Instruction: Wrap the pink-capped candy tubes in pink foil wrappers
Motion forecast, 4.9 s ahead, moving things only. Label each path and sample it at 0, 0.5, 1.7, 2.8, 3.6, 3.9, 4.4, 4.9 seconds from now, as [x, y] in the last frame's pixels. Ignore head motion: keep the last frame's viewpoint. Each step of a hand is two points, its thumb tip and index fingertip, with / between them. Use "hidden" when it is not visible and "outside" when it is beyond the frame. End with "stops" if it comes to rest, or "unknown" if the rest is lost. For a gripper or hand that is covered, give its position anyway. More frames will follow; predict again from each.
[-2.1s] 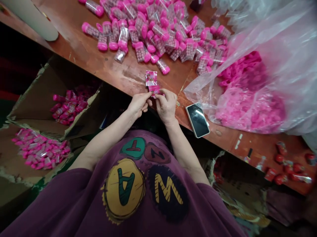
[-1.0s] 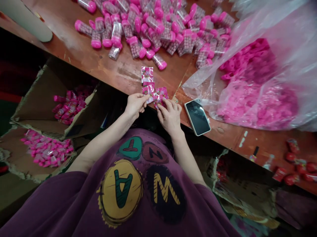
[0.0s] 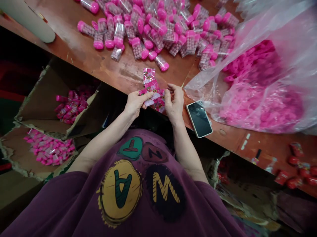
pink-capped candy tube: [161, 63] [161, 63] [163, 64] [163, 118] [163, 120] [164, 118] [164, 117] [79, 102]
pink foil wrapper: [150, 98] [148, 96] [128, 83] [159, 105] [160, 106] [160, 104] [162, 112] [79, 102]
left hand: [154, 92]/[152, 94] [152, 88]/[149, 94] [128, 79]/[127, 81] [159, 97]/[156, 108] [170, 109]/[162, 120] [169, 108]/[162, 118] [168, 113]/[162, 122] [80, 105]/[93, 108]
right hand: [164, 91]/[164, 86] [163, 86]/[165, 81] [165, 70]/[158, 65] [165, 114]/[159, 116] [165, 116]/[165, 108] [163, 120]/[166, 109] [165, 119]/[166, 108] [165, 102]/[161, 99]

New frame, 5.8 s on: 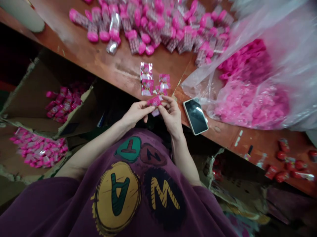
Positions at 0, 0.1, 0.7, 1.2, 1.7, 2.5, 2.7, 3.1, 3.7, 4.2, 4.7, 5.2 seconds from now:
pink-capped candy tube: hidden hidden hidden [187, 38] [180, 75] [168, 109] [167, 109] [169, 112] [172, 111] [167, 114] [165, 112] [161, 113]
pink foil wrapper: [155, 102] [156, 102] [153, 74] [146, 70] [148, 80] [163, 95] [164, 95] [162, 97] [163, 101] [161, 100] [160, 101] [156, 101]
left hand: [158, 109]/[154, 113] [158, 104]/[154, 112] [163, 80]/[157, 85] [149, 70]/[142, 78] [145, 76]/[142, 81] [165, 93]/[160, 103] [165, 94]/[161, 103] [164, 94]/[157, 104] [164, 96]/[162, 105] [169, 102]/[162, 110] [168, 108]/[163, 113] [162, 104]/[158, 112]
right hand: [157, 105]/[160, 99] [159, 104]/[163, 98] [164, 81]/[159, 79] [186, 38]/[190, 33] [181, 70]/[178, 74] [170, 108]/[171, 102] [167, 110]/[169, 104] [173, 112]/[166, 107] [168, 116]/[170, 105] [163, 118]/[169, 108] [164, 116]/[164, 105] [160, 115]/[163, 105]

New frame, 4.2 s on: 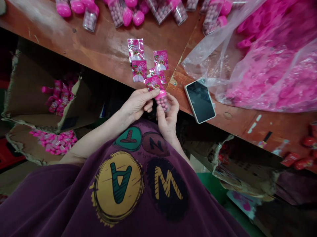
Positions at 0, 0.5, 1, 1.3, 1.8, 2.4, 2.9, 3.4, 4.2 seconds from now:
pink-capped candy tube: [163, 101] [161, 99] [157, 100] [156, 100] [158, 101] [156, 104] hidden hidden hidden
pink foil wrapper: [154, 84] [153, 86] [149, 87] [151, 88] [153, 93] [155, 101] hidden hidden hidden
pink foil wrapper: [158, 76] [158, 76] [158, 76] [158, 76] [158, 76] [158, 76] [157, 76] [154, 92] [142, 82]
left hand: [164, 86]/[157, 96] [164, 94]/[158, 100] [158, 89]/[153, 99] [157, 92]/[153, 103] [163, 99]/[158, 108] [164, 107]/[154, 117] [79, 96]/[89, 99] [157, 95]/[157, 103] [147, 84]/[140, 94]
right hand: [158, 107]/[167, 93] [159, 103]/[161, 90] [155, 104]/[160, 90] [152, 104]/[160, 89] [154, 104]/[161, 89] [153, 110]/[155, 98] [147, 93]/[157, 78] [162, 97]/[166, 87] [180, 18]/[182, 7]

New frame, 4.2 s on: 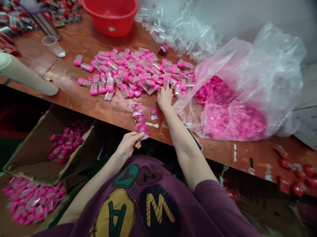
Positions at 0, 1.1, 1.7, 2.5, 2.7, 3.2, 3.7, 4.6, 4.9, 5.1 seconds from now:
pink-capped candy tube: [166, 85] [166, 141] [163, 142] [153, 145] [155, 139] [149, 141] [149, 138] [146, 145] [145, 146] [145, 148]
pink foil wrapper: [143, 131] [155, 142] [153, 144] [138, 138] [144, 142] [139, 143] [137, 141] stops
left hand: [147, 132]/[141, 138] [157, 142]/[154, 148] [155, 141]/[153, 147] [138, 131]/[137, 138] [143, 136]/[142, 145] [139, 133]/[136, 142] [138, 138]/[137, 143] [137, 133]/[137, 139] [144, 137]/[143, 144] [144, 139]/[142, 146]
right hand: [160, 93]/[160, 88] [157, 142]/[161, 139] [156, 141]/[159, 140] [151, 145]/[152, 145] [151, 139]/[154, 137] [141, 144]/[147, 139] [141, 141]/[146, 136] [143, 145]/[144, 143] [141, 149]/[144, 135] [142, 150]/[140, 137]

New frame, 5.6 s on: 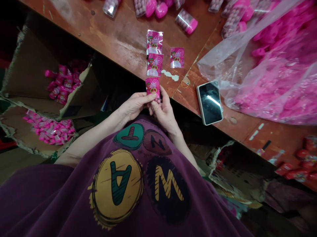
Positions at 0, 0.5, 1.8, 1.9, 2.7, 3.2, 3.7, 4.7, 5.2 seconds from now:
pink-capped candy tube: [156, 101] [153, 98] [111, 82] [67, 84] hidden hidden hidden hidden hidden
pink foil wrapper: [153, 88] [153, 84] [112, 84] [67, 84] hidden hidden hidden hidden hidden
pink foil wrapper: [177, 57] [177, 57] [177, 57] [177, 57] [177, 57] [177, 57] [177, 57] [175, 57] [167, 53]
pink foil wrapper: hidden hidden hidden hidden [153, 85] [152, 72] [143, 60] stops
pink foil wrapper: hidden hidden hidden hidden [154, 87] [168, 80] [174, 80] stops
left hand: [161, 92]/[157, 100] [158, 89]/[154, 97] [111, 75]/[112, 83] [60, 75]/[74, 83] [154, 85]/[152, 90] [158, 73]/[153, 80] [137, 60]/[132, 56] [174, 61]/[170, 66] [167, 46]/[162, 56]
right hand: [153, 100]/[158, 85] [150, 101]/[156, 89] [138, 89]/[139, 80] [157, 67]/[152, 66] [158, 92]/[153, 91] [171, 80]/[174, 71] [185, 72]/[180, 65] [179, 61]/[187, 53] [180, 45]/[180, 42]

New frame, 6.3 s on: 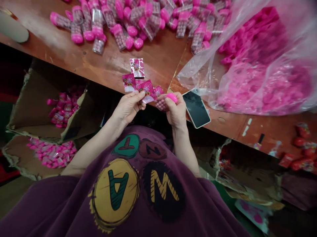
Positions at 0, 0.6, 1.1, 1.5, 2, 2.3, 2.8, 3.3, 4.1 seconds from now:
pink-capped candy tube: [167, 101] [165, 105] [157, 112] [153, 113] [151, 115] [151, 116] [149, 114] [148, 113] [146, 112]
pink foil wrapper: [146, 91] [152, 104] [143, 101] [144, 100] [144, 103] [148, 102] [146, 101] [144, 101] [144, 106]
left hand: [150, 90]/[145, 97] [153, 102]/[150, 108] [142, 96]/[141, 104] [145, 96]/[144, 105] [152, 103]/[150, 110] [155, 107]/[152, 114] [152, 106]/[151, 111] [149, 103]/[148, 111] [149, 107]/[148, 113]
right hand: [165, 94]/[167, 99] [156, 106]/[161, 98] [153, 114]/[159, 103] [150, 113]/[155, 108] [145, 117]/[156, 106] [148, 117]/[152, 105] [147, 118]/[153, 106] [149, 116]/[154, 108] [145, 113]/[151, 106]

